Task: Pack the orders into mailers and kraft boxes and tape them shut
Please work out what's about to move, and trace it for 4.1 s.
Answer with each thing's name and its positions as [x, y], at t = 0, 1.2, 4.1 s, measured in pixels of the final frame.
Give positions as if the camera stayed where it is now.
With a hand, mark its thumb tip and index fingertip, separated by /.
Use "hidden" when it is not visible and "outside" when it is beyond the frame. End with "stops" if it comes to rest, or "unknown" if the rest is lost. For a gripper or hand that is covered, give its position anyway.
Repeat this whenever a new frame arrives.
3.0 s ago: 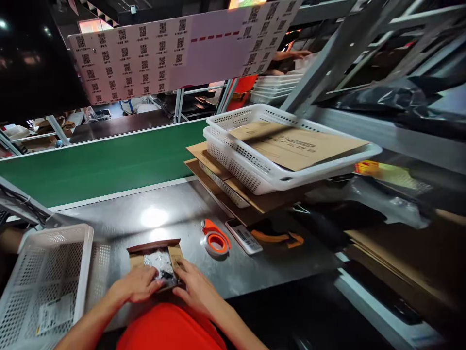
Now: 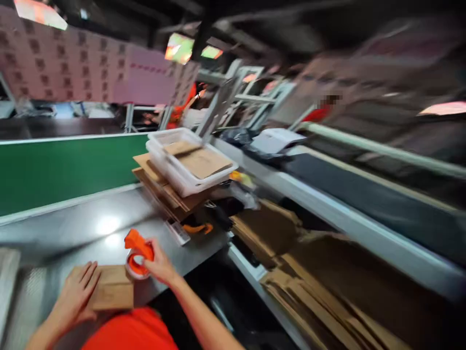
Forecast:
small kraft box: [111, 288] [83, 303] [105, 293]
orange tape dispenser: [138, 255] [121, 293] [138, 290]
left hand: [90, 313]/[102, 277] [100, 284]/[103, 296] [73, 267]/[66, 267]
right hand: [146, 266]/[141, 250] [134, 296]/[115, 291] [146, 293]/[133, 287]

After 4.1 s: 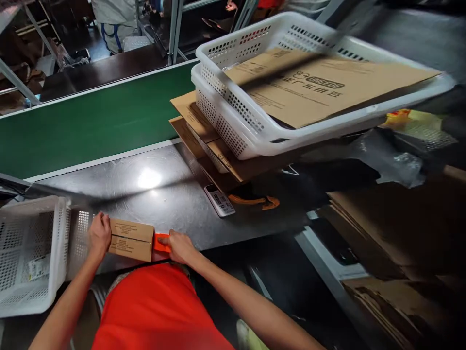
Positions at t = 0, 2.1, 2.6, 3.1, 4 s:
small kraft box: [131, 240] [127, 219] [124, 217] [110, 222] [110, 222]
orange tape dispenser: [163, 244] [188, 214] stops
white shipping label: [38, 266] [28, 280] [35, 262] [106, 253] [100, 240]
left hand: [105, 217]/[102, 214] [42, 249]/[45, 247] [31, 252]/[31, 254] [88, 227]/[96, 212] [100, 234]/[109, 232]
right hand: [170, 249]/[159, 240] [135, 233]/[131, 220] [134, 239]/[128, 223] unknown

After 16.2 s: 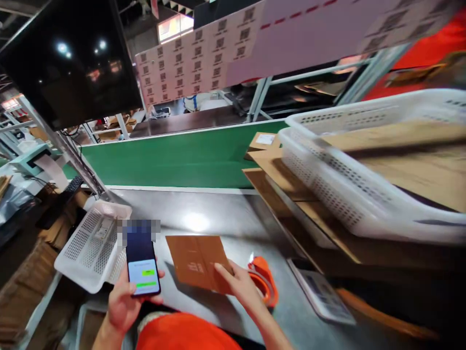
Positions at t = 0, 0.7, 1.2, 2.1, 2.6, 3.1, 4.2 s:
flattened kraft box: [199, 262] [186, 275] [187, 275] [184, 273] [179, 264] stops
smartphone: [142, 260] [139, 255] [144, 247] [137, 254] [146, 258] [152, 258] [152, 261]
left hand: [133, 285]/[142, 256] [133, 272]/[148, 254] [129, 243]/[150, 249] [137, 284]/[142, 257] [145, 287]/[152, 262] [149, 286]/[156, 262] [149, 294]/[157, 265]
right hand: [213, 263]/[211, 264] [200, 278]/[199, 282] [198, 279]/[199, 282] [191, 278]/[199, 274] [151, 260]/[151, 248] [157, 259]/[155, 249] [155, 275]/[156, 247]

